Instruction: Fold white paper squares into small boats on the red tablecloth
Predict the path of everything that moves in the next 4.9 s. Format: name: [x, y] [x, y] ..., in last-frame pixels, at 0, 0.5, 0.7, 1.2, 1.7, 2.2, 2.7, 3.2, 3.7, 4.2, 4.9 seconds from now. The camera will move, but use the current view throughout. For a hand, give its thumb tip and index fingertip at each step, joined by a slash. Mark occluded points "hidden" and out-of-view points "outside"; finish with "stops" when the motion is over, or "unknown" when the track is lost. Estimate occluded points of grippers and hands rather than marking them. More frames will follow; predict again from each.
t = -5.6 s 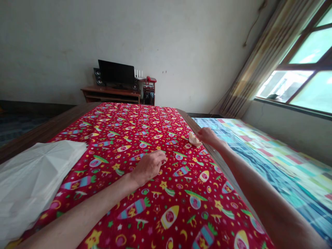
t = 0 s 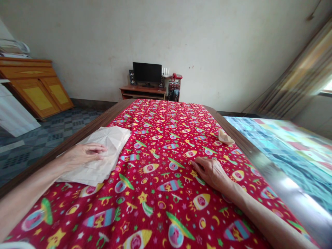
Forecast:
creased white paper square: [103, 145] [103, 147] [102, 147] [103, 133] [169, 148] [172, 153] [172, 160] [173, 150] stops
right hand: [193, 163]/[197, 170] [193, 163]/[197, 171] [193, 163]/[197, 170] [193, 163]/[198, 171] [188, 170]/[185, 157] [190, 171]/[180, 167] [189, 172]/[180, 170] [186, 154]/[192, 163] [186, 155]/[189, 163] [186, 155]/[189, 162] [186, 156]/[186, 156]

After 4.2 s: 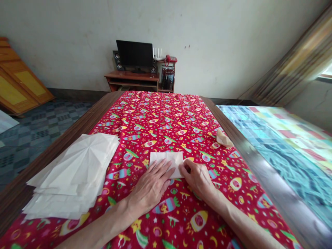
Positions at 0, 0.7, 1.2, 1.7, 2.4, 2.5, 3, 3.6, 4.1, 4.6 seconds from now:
left hand: [169, 181]/[178, 170] [169, 184]/[178, 172] [169, 184]/[176, 171] [167, 190]/[174, 172] [148, 194]/[159, 181] [152, 190]/[160, 180] [170, 168]/[172, 160] [156, 173]/[161, 158] [145, 172]/[156, 160] [147, 165]/[157, 160]
right hand: [182, 165]/[186, 173] [183, 167]/[183, 165] [177, 185]/[170, 176] [176, 200]/[172, 175] [182, 193]/[176, 177] [183, 187]/[176, 177] [176, 169]/[172, 164] [180, 172]/[176, 157] [181, 176]/[174, 163] [168, 181]/[160, 173]

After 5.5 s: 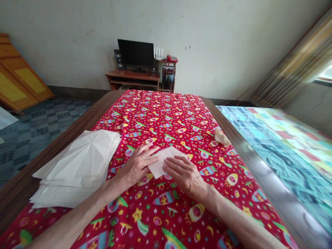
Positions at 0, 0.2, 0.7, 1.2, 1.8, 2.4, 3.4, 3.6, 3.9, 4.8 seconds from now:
creased white paper square: [164, 161] [167, 163] [168, 164] [169, 157] [168, 158] [170, 157] [169, 157] [169, 155] [170, 158] [169, 158]
left hand: [150, 163]/[160, 159] [155, 170]/[161, 169] [155, 170]/[165, 167] [160, 158]/[156, 163] [159, 156]/[161, 149] [170, 175]/[177, 163] [165, 174]/[171, 163] [170, 172]/[175, 159] [168, 166]/[171, 153] [154, 173]/[162, 164]
right hand: [171, 174]/[164, 170] [178, 170]/[173, 167] [181, 173]/[177, 174] [180, 162]/[184, 172] [179, 159]/[183, 168] [180, 159]/[182, 164] [177, 178]/[174, 167] [174, 175]/[171, 162] [175, 170]/[175, 155] [181, 178]/[177, 165]

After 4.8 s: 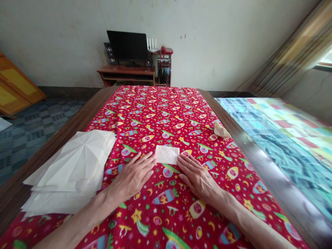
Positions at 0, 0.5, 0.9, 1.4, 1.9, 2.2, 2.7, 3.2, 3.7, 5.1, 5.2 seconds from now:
creased white paper square: [167, 155] [167, 154] [178, 137] [167, 154] stops
left hand: [152, 171]/[160, 161] [151, 168]/[159, 159] [145, 164]/[151, 148] [161, 173]/[166, 171] [161, 165]/[158, 171] [160, 164]/[157, 170] [159, 162]/[156, 168] [159, 163]/[156, 168] [159, 163]/[156, 167] [158, 163]/[164, 156] [161, 166]/[170, 160]
right hand: [180, 174]/[175, 162] [177, 160]/[180, 163] [189, 149]/[190, 153] [175, 167]/[176, 171] [177, 171]/[174, 171] [178, 173]/[171, 167] stops

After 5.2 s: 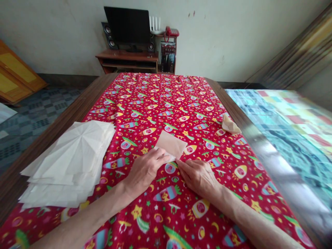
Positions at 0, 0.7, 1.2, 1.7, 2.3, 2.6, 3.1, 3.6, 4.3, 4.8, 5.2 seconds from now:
creased white paper square: [170, 147] [169, 148] [167, 149] [169, 147] [173, 157] [171, 159] [168, 154] [167, 153] [166, 152] [167, 152] [170, 152]
left hand: [163, 162]/[173, 156] [155, 169]/[172, 161] [135, 176]/[155, 167] [162, 169]/[171, 163] [158, 157]/[167, 154] [149, 169]/[166, 161] [148, 175]/[166, 165] [147, 174]/[165, 165] [152, 175]/[168, 168] [151, 179]/[167, 167] [151, 178]/[164, 168]
right hand: [181, 167]/[176, 162] [179, 168]/[175, 161] [179, 167]/[175, 160] [186, 163]/[178, 156] [184, 178]/[178, 175] [179, 179]/[175, 179] [176, 160]/[177, 163] [174, 156]/[176, 159] [174, 156]/[177, 160] [175, 154]/[177, 157] [167, 189]/[159, 170]

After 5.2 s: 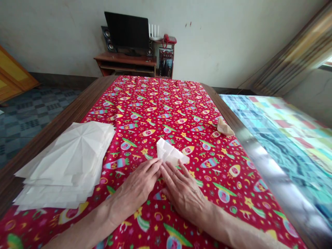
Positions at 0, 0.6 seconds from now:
right hand: [166, 188]/[159, 170] [186, 183]/[182, 164]

